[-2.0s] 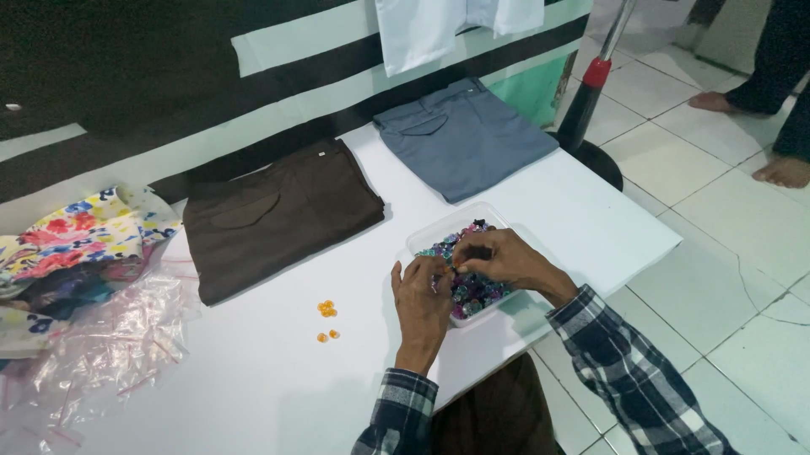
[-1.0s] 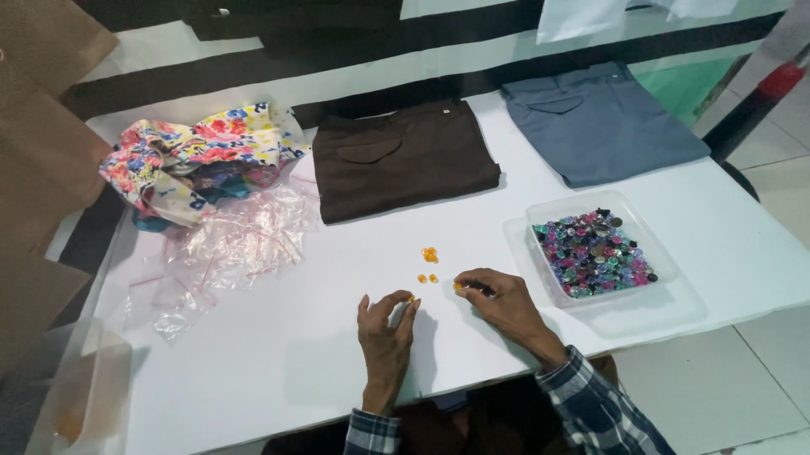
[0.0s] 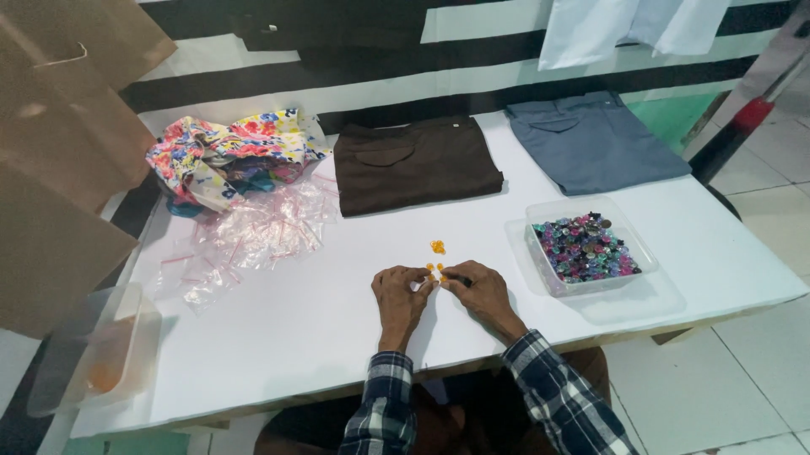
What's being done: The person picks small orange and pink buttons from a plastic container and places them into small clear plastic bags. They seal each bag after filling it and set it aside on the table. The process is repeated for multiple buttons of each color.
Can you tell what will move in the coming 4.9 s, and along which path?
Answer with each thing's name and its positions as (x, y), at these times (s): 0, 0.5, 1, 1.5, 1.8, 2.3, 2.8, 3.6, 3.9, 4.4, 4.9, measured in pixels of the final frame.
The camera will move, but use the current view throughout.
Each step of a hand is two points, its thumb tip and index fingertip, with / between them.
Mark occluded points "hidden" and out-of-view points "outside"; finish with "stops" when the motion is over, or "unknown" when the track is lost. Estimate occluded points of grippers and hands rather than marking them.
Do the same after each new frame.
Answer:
small clear zip bag: hidden hidden hidden hidden (300, 237) (293, 229) (379, 231) (408, 236) (399, 225) (406, 236) (409, 240)
left hand: (430, 283)/(428, 273) (432, 284)/(428, 273) (435, 285)/(423, 266) (293, 271)/(283, 257) (288, 266)/(285, 256) (277, 235)/(284, 241) (381, 250)/(379, 246) (417, 239)/(408, 249) (399, 250)/(396, 244) (397, 240)/(404, 230) (395, 240)/(406, 234)
right hand: (444, 281)/(442, 270) (443, 283)/(443, 267) (440, 284)/(451, 255) (335, 268)/(328, 256) (308, 251)/(300, 245) (295, 209)/(293, 207) (387, 219)/(383, 216) (419, 262)/(414, 252) (422, 250)/(420, 247) (427, 247)/(403, 243) (423, 247)/(418, 252)

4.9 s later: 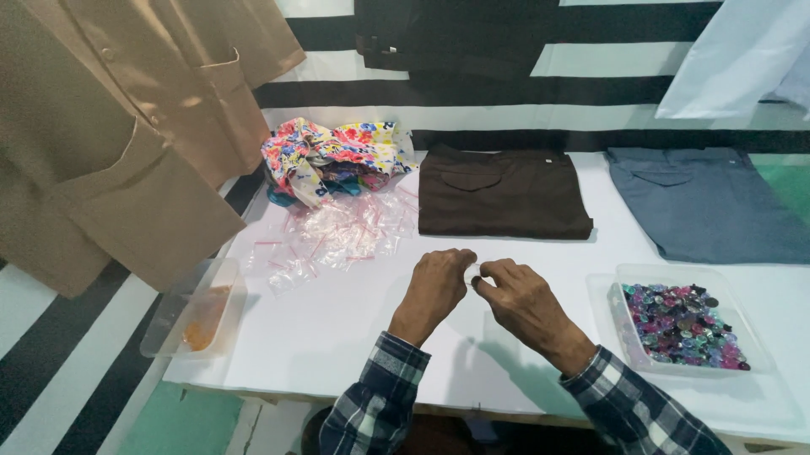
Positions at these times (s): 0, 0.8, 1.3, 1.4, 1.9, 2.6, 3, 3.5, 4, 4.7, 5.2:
small clear zip bag: (473, 270) (484, 255) (483, 259) (481, 265) (483, 267) (469, 275) (467, 283) (474, 287) (484, 293) (477, 293) (474, 291)
small orange button: (506, 318) (506, 318) (506, 318) (506, 318) (506, 318) (506, 318) (500, 309) (493, 295) (483, 279) (477, 283) hidden
small orange button: (506, 302) (506, 302) (506, 302) (506, 302) (506, 302) (506, 302) (501, 297) (492, 289) (483, 280) (479, 285) hidden
left hand: (459, 267)/(471, 263) (472, 263)/(478, 258) (464, 267)/(472, 262) (462, 270)/(473, 265) (464, 265)/(470, 261) (454, 273)/(459, 270) (452, 282)/(457, 274) (455, 291)/(463, 284) (471, 290)/(478, 283) (469, 284)/(475, 280) (466, 285)/(472, 281)
right hand: (486, 281)/(480, 284) (500, 281)/(486, 277) (496, 282)/(485, 283) (495, 282)/(485, 283) (498, 284)/(486, 284) (518, 292)/(511, 275) (510, 316)/(510, 299) (516, 318)/(516, 312) (485, 285)/(484, 270) (484, 288)/(478, 276) (482, 303)/(487, 295)

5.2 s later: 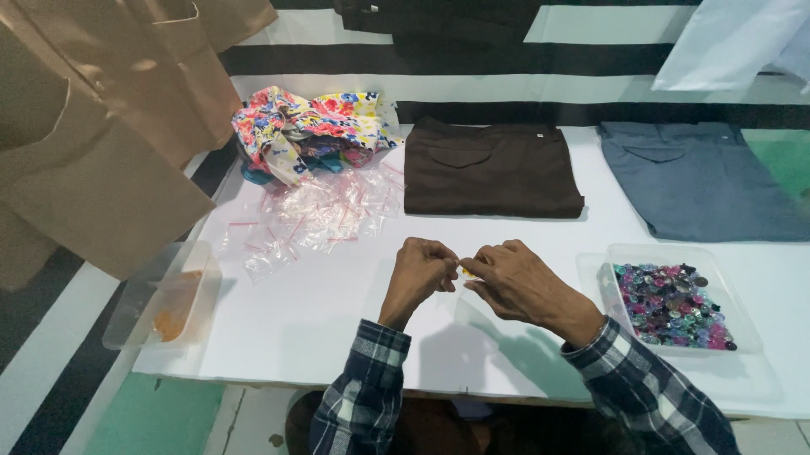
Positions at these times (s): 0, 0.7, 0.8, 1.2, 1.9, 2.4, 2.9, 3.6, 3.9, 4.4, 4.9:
small clear zip bag: (461, 273) (464, 276) (461, 270) (445, 266) (449, 269) (450, 269) (463, 274) (468, 278) (470, 280) (470, 278) (463, 279)
small orange button: (490, 296) (490, 296) (490, 296) (490, 296) (489, 284) (488, 276) (465, 255) (466, 264) hidden hidden hidden
small orange button: (488, 284) (488, 284) (488, 284) (488, 284) (489, 279) (489, 275) (466, 254) (467, 263) hidden hidden hidden
left hand: (452, 267)/(458, 263) (454, 265)/(460, 262) (447, 257)/(451, 252) (430, 262)/(434, 256) (432, 265)/(438, 259) (434, 266)/(439, 260) (448, 265)/(455, 262) (460, 267)/(464, 261) (463, 269)/(467, 263) (463, 268)/(467, 261) (452, 267)/(457, 261)
right hand: (468, 286)/(473, 278) (475, 277)/(475, 277) (478, 269)/(467, 253) (486, 296)/(495, 276) (486, 290)/(483, 278) (486, 284)/(485, 271) (467, 262)/(466, 249) (470, 268)/(466, 258) (474, 269)/(467, 256) (479, 273)/(483, 273) (514, 267)/(510, 257)

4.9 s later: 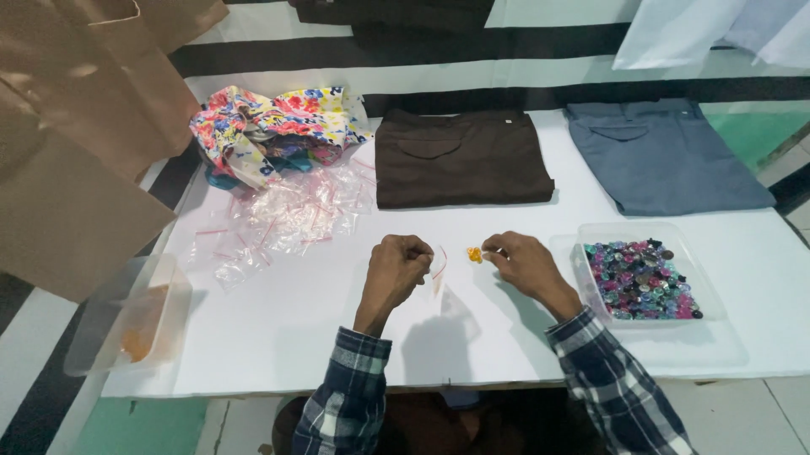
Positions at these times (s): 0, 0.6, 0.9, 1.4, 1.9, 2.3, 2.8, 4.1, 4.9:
right hand: (488, 256)/(484, 246) (477, 256)/(473, 247) (458, 266)/(450, 257) (464, 266)/(454, 264) (467, 260)/(457, 245) (478, 256)/(474, 246) (455, 260)/(454, 251) (467, 261)/(466, 252) (470, 260)/(470, 240)

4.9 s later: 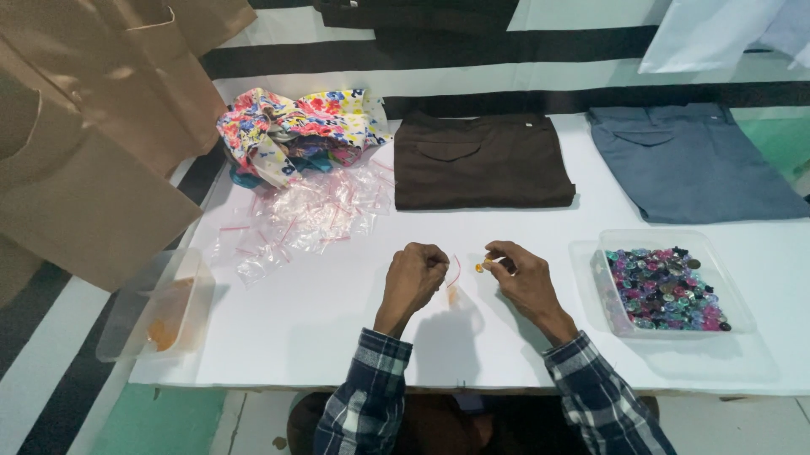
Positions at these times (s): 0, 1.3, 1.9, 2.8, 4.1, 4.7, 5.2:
small clear zip bag: (452, 281) (447, 280) (452, 285) (466, 274) (449, 276) (447, 276) (438, 260)
cluster of orange buttons: (482, 265) (474, 258) (471, 269) (468, 287) (450, 288) (447, 287) (436, 278)
left hand: (442, 269)/(447, 263) (435, 267)/(441, 261) (444, 268)/(452, 262) (464, 268)/(444, 246) (451, 258)/(450, 259) (445, 255)/(444, 255) (449, 285)/(439, 269)
right hand: (487, 266)/(487, 246) (474, 261)/(472, 254) (463, 272)/(458, 268) (486, 270)/(485, 244) (451, 259)/(448, 254) (443, 254)/(439, 255) (449, 236)/(446, 235)

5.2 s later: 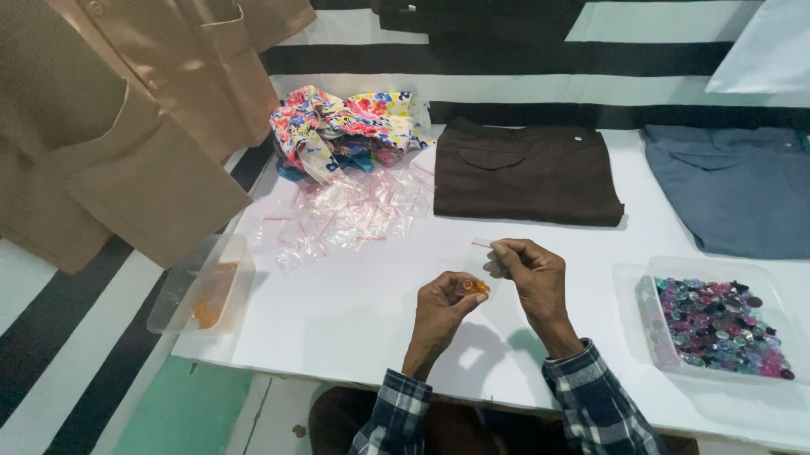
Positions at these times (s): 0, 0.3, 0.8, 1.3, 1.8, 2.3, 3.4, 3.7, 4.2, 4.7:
small clear zip bag: (480, 269) (463, 271) (403, 277) (228, 296) (180, 301) hidden hidden hidden hidden hidden
cluster of orange buttons: (476, 287) (455, 287) (400, 295) (227, 318) (172, 319) hidden hidden hidden hidden hidden
left hand: (488, 296)/(478, 278) (470, 295)/(457, 278) (406, 303)/(395, 284) (228, 328)/(202, 320) (180, 330)/(153, 317) (198, 313)/(196, 300) (428, 293)/(425, 280) (637, 327)/(645, 313) (687, 336)/(710, 334) (675, 324)/(689, 324)
right hand: (495, 246)/(490, 245) (476, 254)/(476, 251) (415, 261)/(418, 259) (245, 279)/(250, 271) (207, 276)/(203, 265) (202, 291)/(192, 282) (463, 257)/(463, 241) (725, 298)/(712, 280) (808, 369)/(787, 360) (743, 338)/(723, 315)

